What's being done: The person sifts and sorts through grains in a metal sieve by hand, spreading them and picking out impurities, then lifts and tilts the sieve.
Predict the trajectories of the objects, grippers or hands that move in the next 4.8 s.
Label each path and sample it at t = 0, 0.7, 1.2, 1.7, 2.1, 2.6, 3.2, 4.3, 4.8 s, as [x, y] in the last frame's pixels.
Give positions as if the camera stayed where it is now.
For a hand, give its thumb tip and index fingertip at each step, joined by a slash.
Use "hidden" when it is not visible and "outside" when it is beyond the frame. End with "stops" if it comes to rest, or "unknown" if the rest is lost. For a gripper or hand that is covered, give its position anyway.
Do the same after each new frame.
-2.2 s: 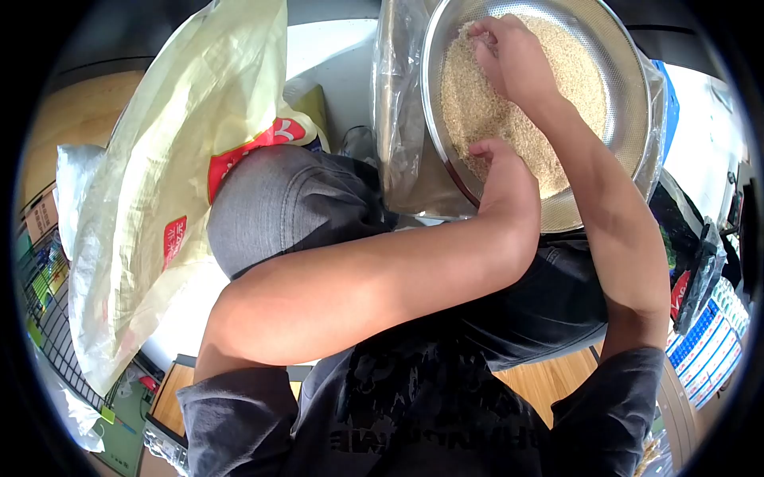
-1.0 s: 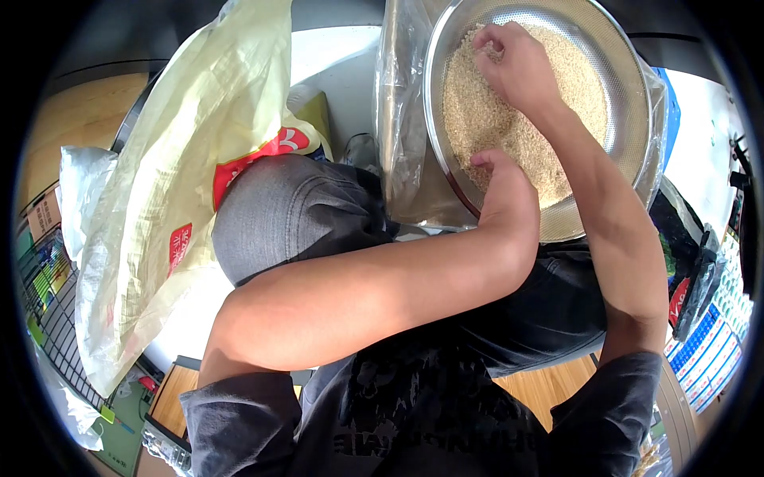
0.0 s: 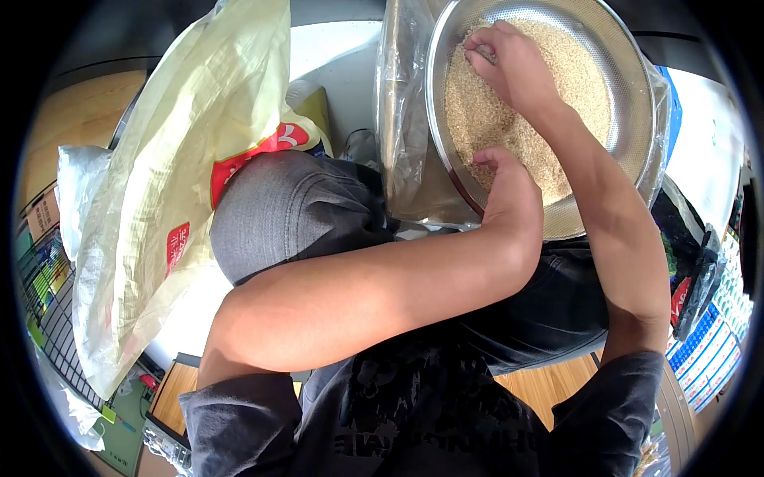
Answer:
left hand: [485, 217]/[490, 189] [485, 223]/[494, 190] [475, 218]/[495, 186] [482, 217]/[501, 185] [482, 225]/[499, 194] [499, 227]/[508, 201] [504, 228]/[512, 201] [511, 231]/[513, 207] [483, 233]/[504, 207]
right hand: [471, 54]/[472, 45] [486, 40]/[491, 36] [491, 51]/[490, 59] [528, 77]/[528, 89] [550, 106]/[555, 96] [568, 123]/[573, 116] [635, 158]/[628, 150] [573, 140]/[565, 138] [491, 124]/[485, 115]

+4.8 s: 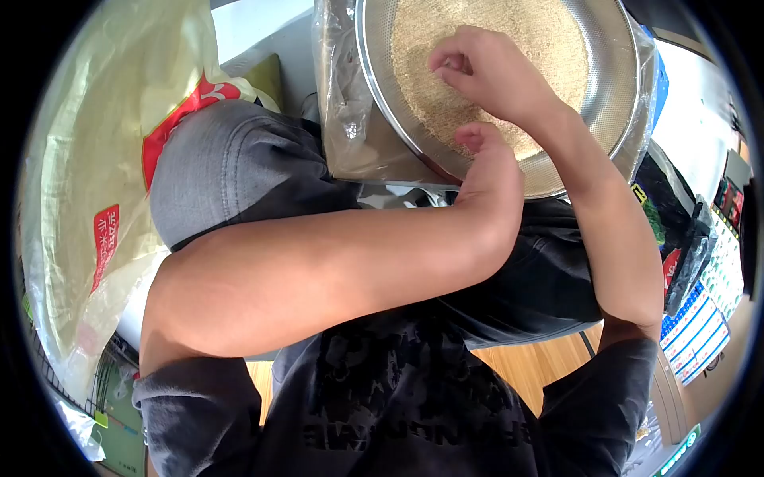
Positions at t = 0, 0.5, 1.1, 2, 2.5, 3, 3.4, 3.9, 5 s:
left hand: [443, 193]/[467, 164] [465, 187]/[468, 165] [460, 188]/[466, 167] [460, 192]/[466, 168] [435, 198]/[471, 161] [464, 191]/[469, 165] [468, 181]/[472, 158] [465, 184]/[466, 164] [474, 188]/[468, 173]
right hand: [446, 71]/[440, 63] [444, 71]/[443, 61] [441, 71]/[442, 59] [437, 63]/[446, 61] [455, 45]/[456, 52] [616, 83]/[608, 88] [645, 156]/[637, 156] [633, 115]/[618, 111] [502, 128]/[493, 136]

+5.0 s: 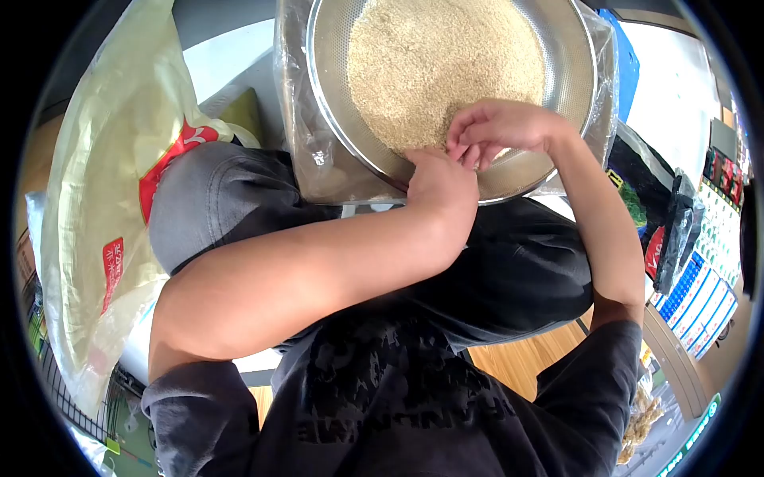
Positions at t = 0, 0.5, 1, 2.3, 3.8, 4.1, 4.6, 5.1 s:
round metal sieve with grains: [451, 70] [449, 77] [449, 76] [448, 78] [444, 83] [443, 85] stops
left hand: [440, 196]/[434, 183] [430, 196]/[429, 179] [424, 204]/[423, 195] [423, 202]/[423, 177] [424, 202]/[426, 176] [420, 201]/[420, 177] [422, 207]/[419, 185] [425, 208]/[421, 186]
right hand: [460, 136]/[454, 145] [471, 10]/[462, 0] [434, 132]/[434, 150] [376, 78]/[363, 100] [419, 7]/[389, 19] [413, 97]/[405, 102] [425, 131]/[420, 123] [421, 132]/[422, 124]

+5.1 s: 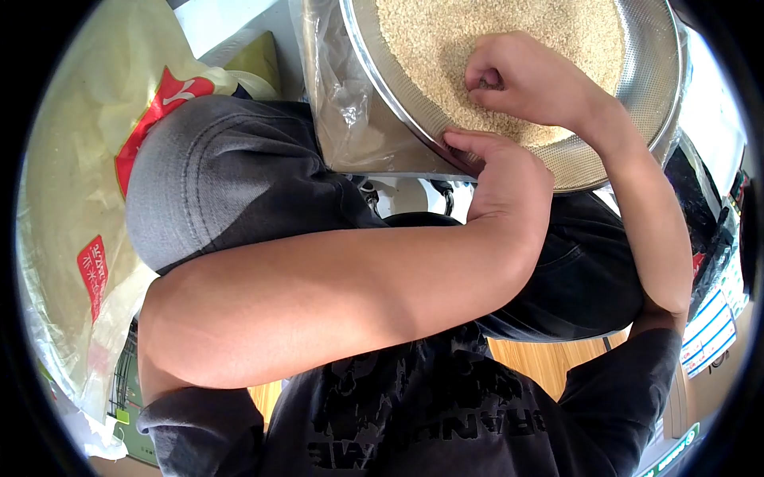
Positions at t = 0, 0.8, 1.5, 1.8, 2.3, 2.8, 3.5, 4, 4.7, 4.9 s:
round metal sieve with grains: [509, 48] [510, 44] [511, 42] [515, 32] [519, 23] [521, 28] [511, 27] [511, 28] [520, 29] [517, 29]
right hand: [481, 94]/[483, 85] [489, 90]/[489, 84] [489, 77]/[493, 75] [591, 67]/[585, 71] [664, 153]/[662, 149] [706, 137]/[693, 125] [587, 56]/[587, 52] [585, 54]/[585, 49] [694, 142]/[690, 123] [731, 174]/[729, 146]

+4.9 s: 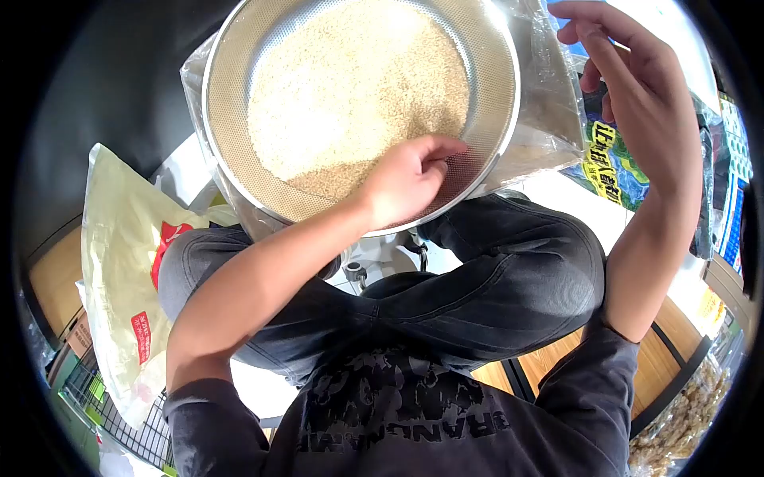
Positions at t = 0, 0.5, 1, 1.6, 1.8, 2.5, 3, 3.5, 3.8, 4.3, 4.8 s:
left hand: [444, 164]/[460, 154] [372, 42]/[382, 37] [425, 99]/[437, 110] [379, 58]/[389, 68] [384, 91]/[384, 91] [331, 57]/[339, 55] [343, 149]/[361, 120] [383, 187]/[371, 137] [380, 192]/[372, 140] stops
right hand: [577, 37]/[557, 12] [648, 62]/[625, 46] [495, 43]/[496, 44] [484, 43]/[487, 54] [472, 62]/[473, 67] [440, 82]/[441, 86] [422, 82]/[417, 72] [393, 88]/[393, 78] [393, 85]/[391, 75] [394, 84]/[394, 76] [494, 41]/[506, 36]

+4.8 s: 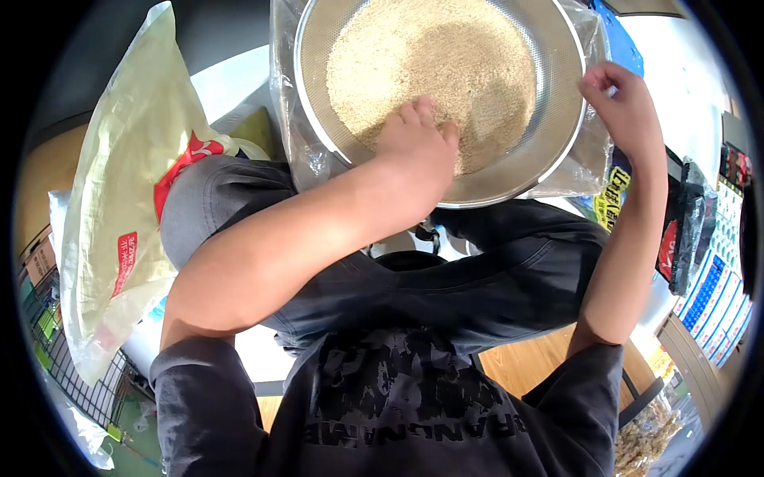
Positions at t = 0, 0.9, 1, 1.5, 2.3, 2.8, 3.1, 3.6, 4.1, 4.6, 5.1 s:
left hand: [441, 164]/[446, 118] [409, 190]/[435, 146] [405, 192]/[433, 147] [403, 217]/[420, 176] [404, 214]/[422, 174] [403, 208]/[422, 173] [402, 211]/[425, 175] [405, 211]/[422, 171] [408, 197]/[427, 152] [432, 165]/[458, 125] [442, 156]/[463, 114]
right hand: [581, 84]/[587, 82] [435, 83]/[434, 72] [424, 89]/[420, 81] [411, 84]/[411, 81] [406, 86]/[408, 79] [403, 82]/[406, 75] [410, 68]/[419, 68] [435, 79]/[435, 81] [467, 53]/[460, 57] [616, 112]/[614, 103] [490, 91]/[485, 84]

